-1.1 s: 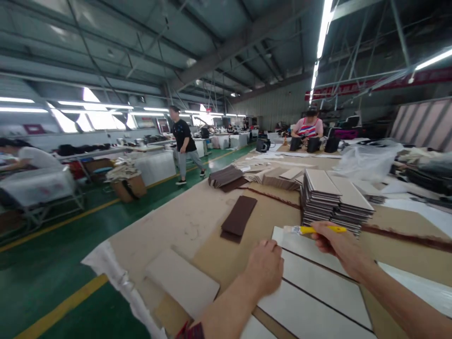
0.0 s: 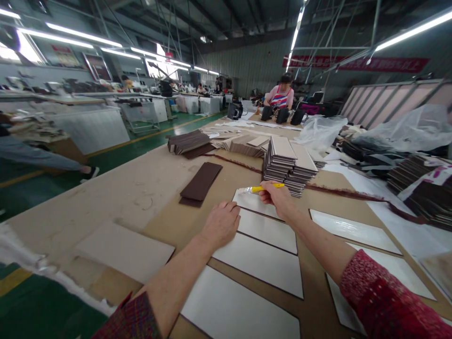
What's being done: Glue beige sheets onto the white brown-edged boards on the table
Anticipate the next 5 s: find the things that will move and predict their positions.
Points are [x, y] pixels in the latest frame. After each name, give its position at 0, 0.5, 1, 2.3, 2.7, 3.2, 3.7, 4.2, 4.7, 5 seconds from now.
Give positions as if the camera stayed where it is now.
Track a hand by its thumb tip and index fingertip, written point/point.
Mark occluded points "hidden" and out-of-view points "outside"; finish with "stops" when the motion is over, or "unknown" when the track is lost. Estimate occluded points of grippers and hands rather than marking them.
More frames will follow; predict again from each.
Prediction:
yellow-handled glue brush: [261, 188] [265, 191] [295, 199] [259, 195] [287, 200] [314, 210] [275, 195] [301, 206] [312, 203] [289, 200]
left hand: [239, 215]/[240, 212] [239, 215]/[240, 211] [238, 216]/[240, 212] [235, 214]/[237, 211] [235, 215]/[236, 212] [235, 215]/[236, 211] [235, 214]/[236, 212] [236, 215]/[237, 212] [237, 214]/[236, 212] [224, 226]/[230, 222]
right hand: [262, 184]/[261, 186] [264, 187]/[264, 189] [292, 195]/[293, 197] [258, 191]/[259, 193] [282, 197]/[283, 199] [311, 205]/[312, 209] [276, 189]/[275, 193] [298, 201]/[300, 205] [308, 198]/[309, 200] [289, 194]/[287, 198]

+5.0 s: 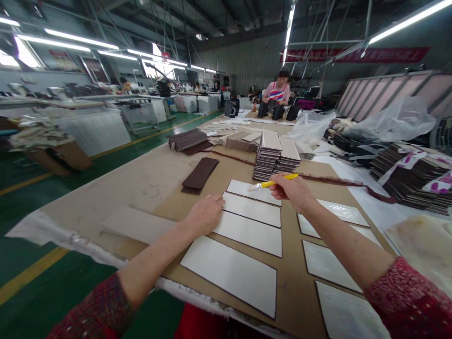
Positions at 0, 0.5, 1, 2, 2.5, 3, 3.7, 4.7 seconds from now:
yellow-handled glue brush: [272, 183] [244, 189] [252, 193] [289, 199] [246, 187] [246, 191] [294, 198] [241, 197]
left hand: [219, 207]/[225, 205] [212, 217]/[222, 210] stops
right hand: [272, 177]/[271, 181] [244, 185]/[243, 188] [249, 189]/[250, 192] [286, 196]/[287, 200] [245, 183]/[245, 186] [246, 187]/[246, 190] [292, 194]/[293, 198] [238, 191]/[239, 198]

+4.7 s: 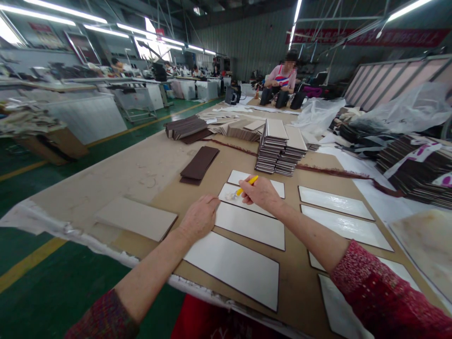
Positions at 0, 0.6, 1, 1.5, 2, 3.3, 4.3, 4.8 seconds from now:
yellow-handled glue brush: [244, 188] [286, 199] [301, 199] [265, 195] [266, 180] [266, 195] [362, 184] [337, 190]
left hand: [212, 209]/[221, 204] [212, 209]/[220, 203] [212, 209]/[220, 203] [212, 208]/[220, 204] [212, 209]/[220, 204] [209, 229]/[216, 223] [210, 234]/[218, 220] [286, 208]/[300, 211]
right hand: [240, 183]/[241, 189] [283, 192]/[285, 200] [298, 194]/[298, 199] [262, 191]/[262, 197] [264, 175]/[264, 181] [270, 185]/[265, 191] [358, 177]/[358, 182] [340, 181]/[338, 187]

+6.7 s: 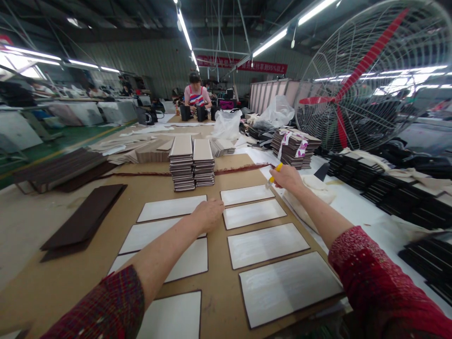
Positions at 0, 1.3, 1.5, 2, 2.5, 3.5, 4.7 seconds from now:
yellow-handled glue brush: [274, 176] [235, 188] [249, 187] [271, 180] [267, 178] [182, 226] [139, 246]
left hand: [216, 215]/[224, 213] [215, 215]/[223, 214] [215, 216]/[223, 215] [216, 215]/[224, 215] [214, 215]/[224, 213] [85, 321]/[110, 292] [89, 316]/[105, 297]
right hand: [272, 171]/[275, 179] [235, 181]/[238, 193] [248, 181]/[251, 190] [269, 173]/[273, 182] [266, 171]/[266, 177] [182, 216]/[179, 220] [136, 243]/[138, 245]

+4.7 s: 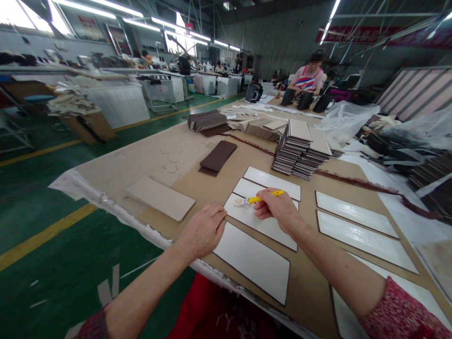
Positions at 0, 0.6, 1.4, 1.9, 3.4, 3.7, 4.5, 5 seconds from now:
yellow-handled glue brush: [258, 199] [298, 216] [303, 209] [252, 205] [303, 229] [272, 211] [306, 224] [256, 200]
right hand: [257, 195]/[256, 197] [296, 209]/[297, 214] [304, 203]/[299, 206] [253, 200]/[250, 204] [299, 225]/[299, 231] [267, 207]/[266, 213] [303, 221]/[303, 227] [254, 197]/[252, 201]

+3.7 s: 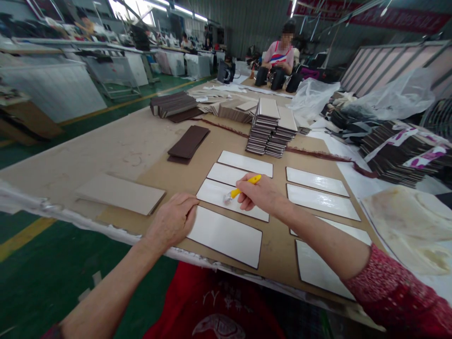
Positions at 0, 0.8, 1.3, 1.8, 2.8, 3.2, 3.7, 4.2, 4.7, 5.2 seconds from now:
yellow-handled glue brush: [242, 188] [273, 196] [227, 180] [226, 180] [282, 196] [264, 189] [216, 201] [205, 208] [243, 217] [284, 223]
left hand: [195, 207]/[200, 203] [194, 208]/[201, 204] [194, 207]/[202, 203] [194, 207]/[202, 204] [195, 208]/[201, 205] [182, 215]/[189, 208] [182, 233]/[189, 225] [184, 232]/[184, 230] [184, 233]/[182, 232] [182, 236]/[181, 232]
right hand: [237, 186]/[237, 191] [270, 193]/[271, 198] [224, 178]/[223, 182] [226, 176]/[225, 180] [281, 191]/[283, 197] [263, 184]/[257, 186] [212, 196]/[211, 199] [199, 205]/[200, 209] [234, 212]/[238, 220] [272, 218]/[276, 227]

